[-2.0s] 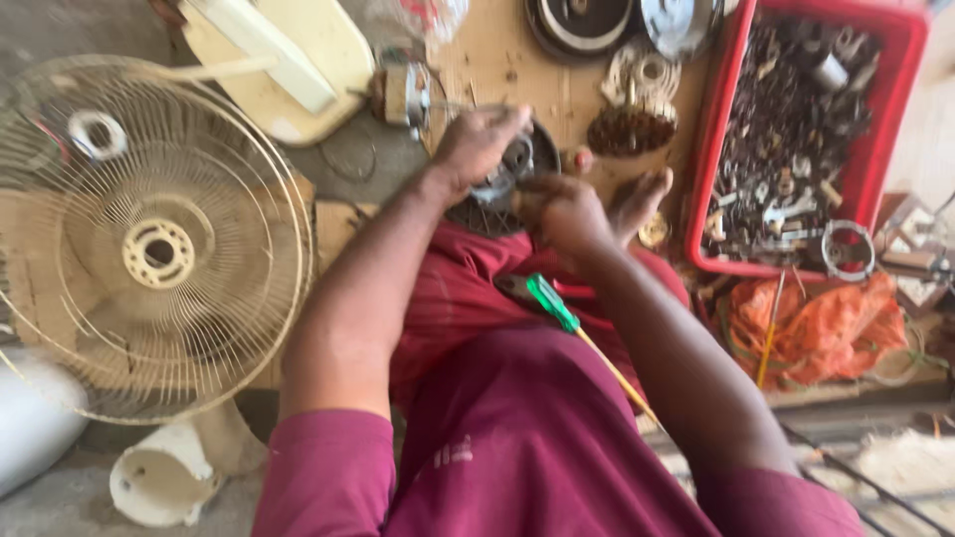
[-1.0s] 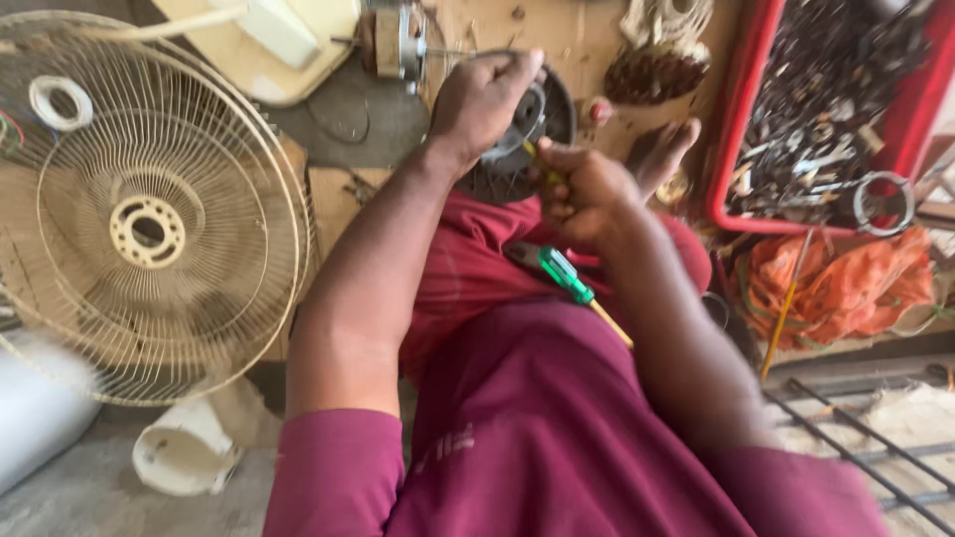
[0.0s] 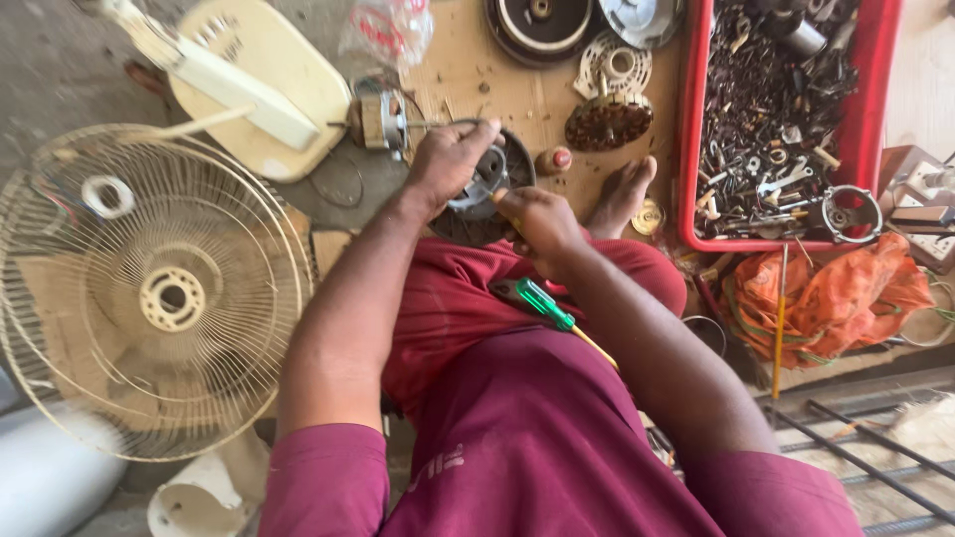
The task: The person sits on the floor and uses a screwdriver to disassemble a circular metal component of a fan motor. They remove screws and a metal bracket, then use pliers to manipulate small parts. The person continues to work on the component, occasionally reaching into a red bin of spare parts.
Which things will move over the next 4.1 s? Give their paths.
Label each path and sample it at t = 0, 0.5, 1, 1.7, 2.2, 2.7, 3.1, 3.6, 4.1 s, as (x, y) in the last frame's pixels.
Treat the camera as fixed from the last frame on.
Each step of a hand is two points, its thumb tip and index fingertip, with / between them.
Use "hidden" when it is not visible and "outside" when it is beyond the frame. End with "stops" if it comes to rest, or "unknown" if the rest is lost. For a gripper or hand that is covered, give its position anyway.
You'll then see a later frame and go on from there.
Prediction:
silver metal motor end cover: (480, 176) (499, 172) (492, 182) (492, 187) (500, 184) (492, 183) (484, 197) (500, 217) (548, 262)
small yellow-handled screwdriver: (500, 197) hidden hidden hidden (531, 235) (516, 231) (505, 229) (630, 247) hidden
left hand: (497, 123)/(505, 143) (503, 115)/(513, 133) (504, 128)/(510, 138) (501, 128)/(512, 144) (505, 131)/(518, 150) (488, 123)/(507, 142) (478, 139)/(492, 150) (495, 196)/(503, 185) (539, 274)/(551, 256)
right hand: (510, 186)/(507, 190) (515, 192)/(513, 192) (517, 225)/(505, 201) (509, 224)/(502, 198) (515, 207)/(509, 207) (510, 222)/(506, 202) (502, 210)/(499, 222) (614, 245)/(625, 227) (580, 334)/(587, 240)

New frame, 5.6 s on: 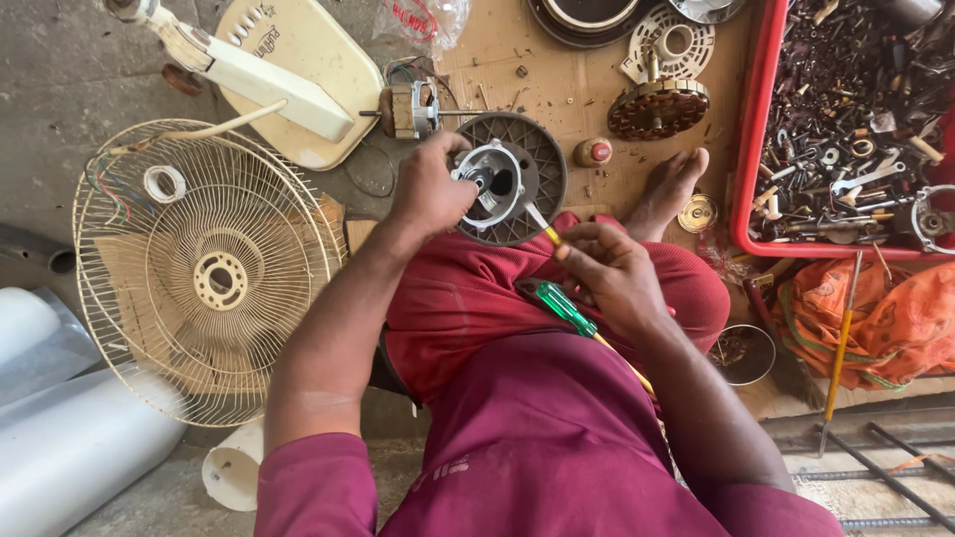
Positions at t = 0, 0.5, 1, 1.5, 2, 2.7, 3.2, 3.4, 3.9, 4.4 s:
silver metal motor end cover: (488, 183) (503, 179) (500, 174) (497, 175) (504, 174) (494, 177) (492, 181) (493, 177) (496, 177) (536, 153)
small yellow-handled screwdriver: (551, 233) (550, 228) (535, 216) (518, 208) (521, 215) (517, 208) (520, 211) (520, 211) (520, 214) (795, 229)
left hand: (468, 181)/(468, 144) (496, 171)/(485, 148) (487, 162)/(484, 136) (482, 168)/(484, 140) (495, 177)/(492, 138) (488, 180)/(480, 140) (488, 184)/(478, 142) (488, 183)/(477, 140) (491, 175)/(483, 138) (549, 152)/(535, 129)
right hand: (564, 252)/(560, 239) (560, 243)/(559, 226) (534, 226)/(536, 205) (527, 218)/(527, 203) (535, 217)/(525, 224) (525, 219)/(526, 217) (522, 224)/(525, 214) (521, 220)/(525, 211) (530, 222)/(514, 224) (804, 246)/(809, 240)

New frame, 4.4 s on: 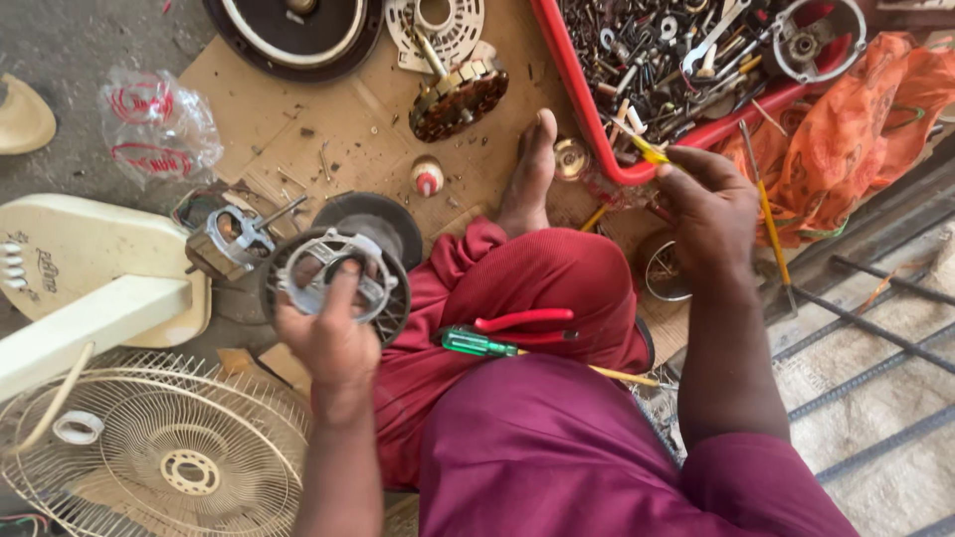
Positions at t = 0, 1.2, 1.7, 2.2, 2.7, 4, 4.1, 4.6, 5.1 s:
silver metal motor end cover: (337, 276) (374, 272) (378, 274) stops
small yellow-handled screwdriver: (649, 151) (648, 6) (653, 3) (656, 9) outside outside outside outside outside
left hand: (347, 266)/(319, 251) (377, 251)/(344, 249) (381, 253)/(351, 250) (381, 253)/(349, 249) (383, 258)/(349, 253) (382, 253)/(357, 248) (384, 253)/(357, 249) (386, 254)/(356, 248) (382, 259)/(349, 254)
right hand: (665, 169)/(670, 151) (656, 1)/outside (661, 2)/outside (649, 7)/outside outside outside outside outside outside

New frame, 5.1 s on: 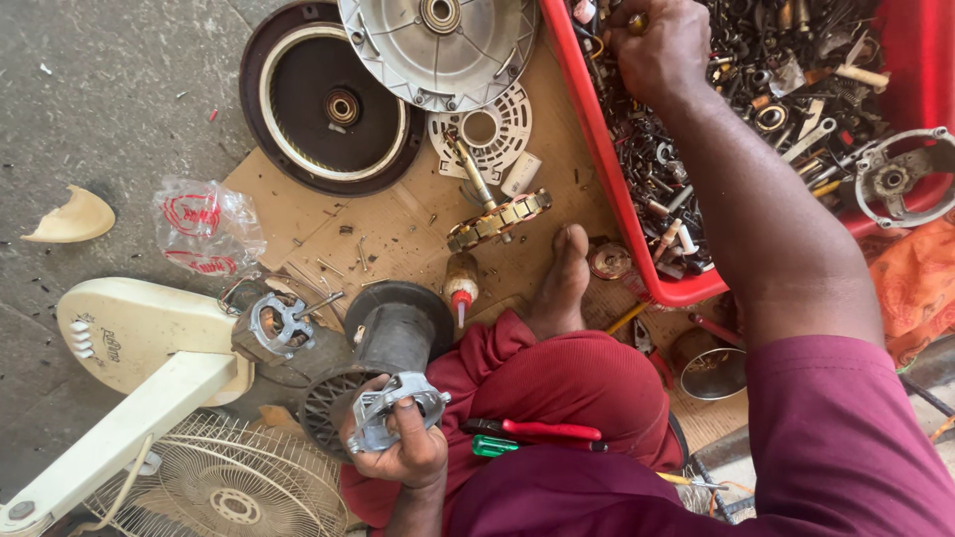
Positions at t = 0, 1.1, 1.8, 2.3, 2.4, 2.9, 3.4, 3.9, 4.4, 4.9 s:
silver metal motor end cover: (397, 412) (390, 413) (382, 385) (330, 477) (334, 457) (346, 409) (371, 362) (369, 370) (349, 420) (353, 424)
small yellow-handled screwdriver: (636, 22) (676, 504) (630, 498) (408, 498) (412, 492) (460, 422) (390, 443) (396, 425) (367, 459) (350, 463)
tiny metal screw: hidden (591, 482) (525, 455) hidden hidden hidden hidden hidden hidden hidden
left hand: (398, 398)/(367, 389) (392, 410)/(366, 397) (384, 387)/(369, 366) (308, 477)/(330, 459) (316, 462)/(334, 437) (345, 417)/(334, 393) (359, 368)/(344, 345) (357, 375)/(340, 351) (321, 414)/(342, 406) (286, 418)/(350, 398)
right hand: (609, 34)/(615, 25) (595, 492)/(615, 482) (550, 469)/(539, 457) (386, 511)/(368, 487) (381, 504)/(365, 467) (504, 438)/(505, 441) (390, 457)/(388, 427) (400, 439)/(401, 411) (369, 473)/(371, 446) (358, 477)/(354, 447)

